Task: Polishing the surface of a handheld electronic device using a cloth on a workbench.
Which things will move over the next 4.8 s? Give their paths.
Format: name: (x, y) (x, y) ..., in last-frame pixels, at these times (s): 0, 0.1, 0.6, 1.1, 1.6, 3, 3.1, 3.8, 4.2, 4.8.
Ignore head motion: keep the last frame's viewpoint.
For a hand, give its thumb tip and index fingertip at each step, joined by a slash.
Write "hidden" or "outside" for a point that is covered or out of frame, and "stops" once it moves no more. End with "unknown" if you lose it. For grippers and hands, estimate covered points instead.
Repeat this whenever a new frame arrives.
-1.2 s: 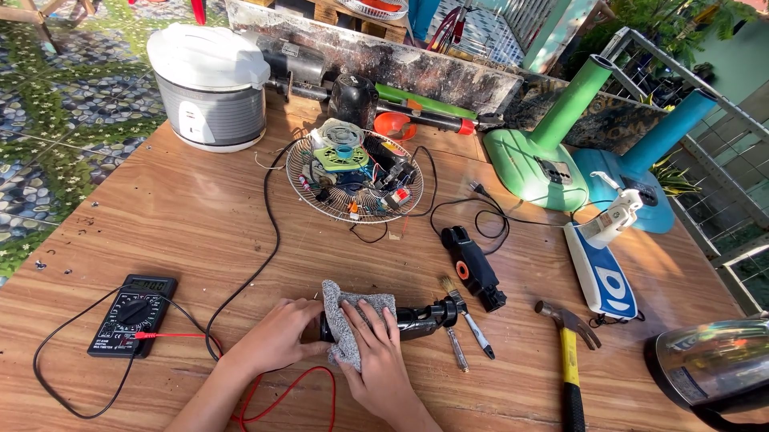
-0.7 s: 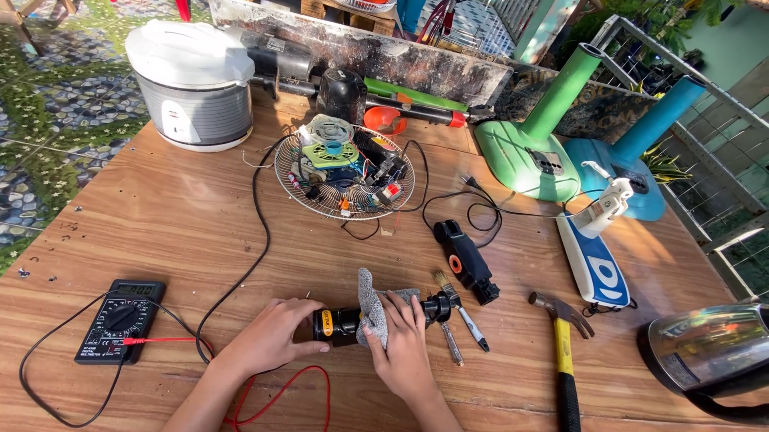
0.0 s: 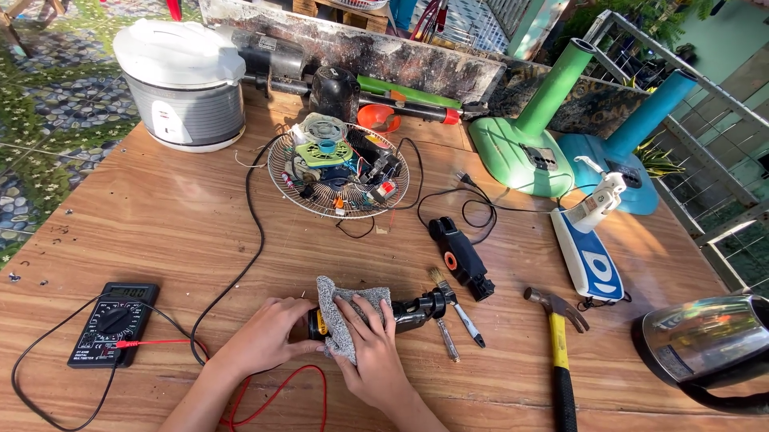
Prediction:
grey polishing cloth: (351, 316) (350, 315) (362, 312) (335, 319) (356, 313) (373, 305) (333, 321) (344, 312) (366, 308) (335, 316)
left hand: (324, 349)/(318, 313) (324, 350)/(318, 315) (325, 351)/(317, 312) (318, 347)/(311, 323) (323, 350)/(315, 313) (324, 350)/(318, 309) (307, 343)/(312, 320) (313, 347)/(316, 319) (322, 347)/(317, 313) (311, 348)/(316, 315)
right hand: (330, 346)/(334, 306) (331, 346)/(335, 307) (337, 338)/(344, 302) (318, 360)/(321, 313) (339, 338)/(345, 302) (347, 330)/(363, 295) (314, 364)/(321, 312) (328, 354)/(328, 308) (338, 338)/(347, 299) (327, 353)/(323, 315)

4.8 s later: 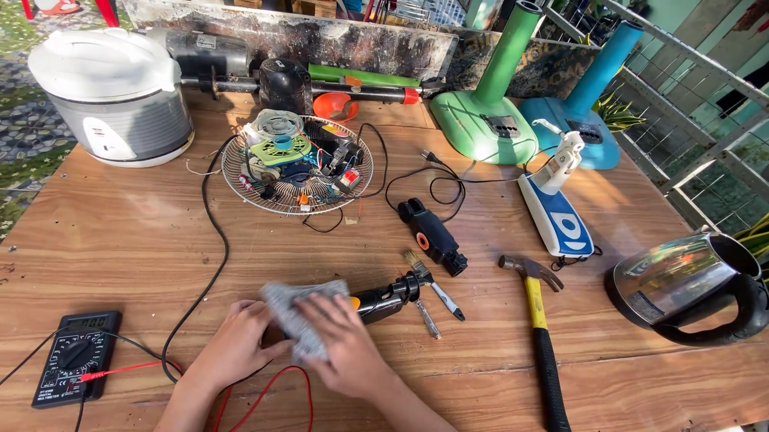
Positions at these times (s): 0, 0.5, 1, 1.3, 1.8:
grey polishing cloth: (302, 314) (336, 304) (322, 311) stops
right hand: (296, 353)/(290, 316) (317, 339)/(315, 310) (306, 351)/(302, 316) (313, 340)/(317, 301) (304, 338)/(309, 305)

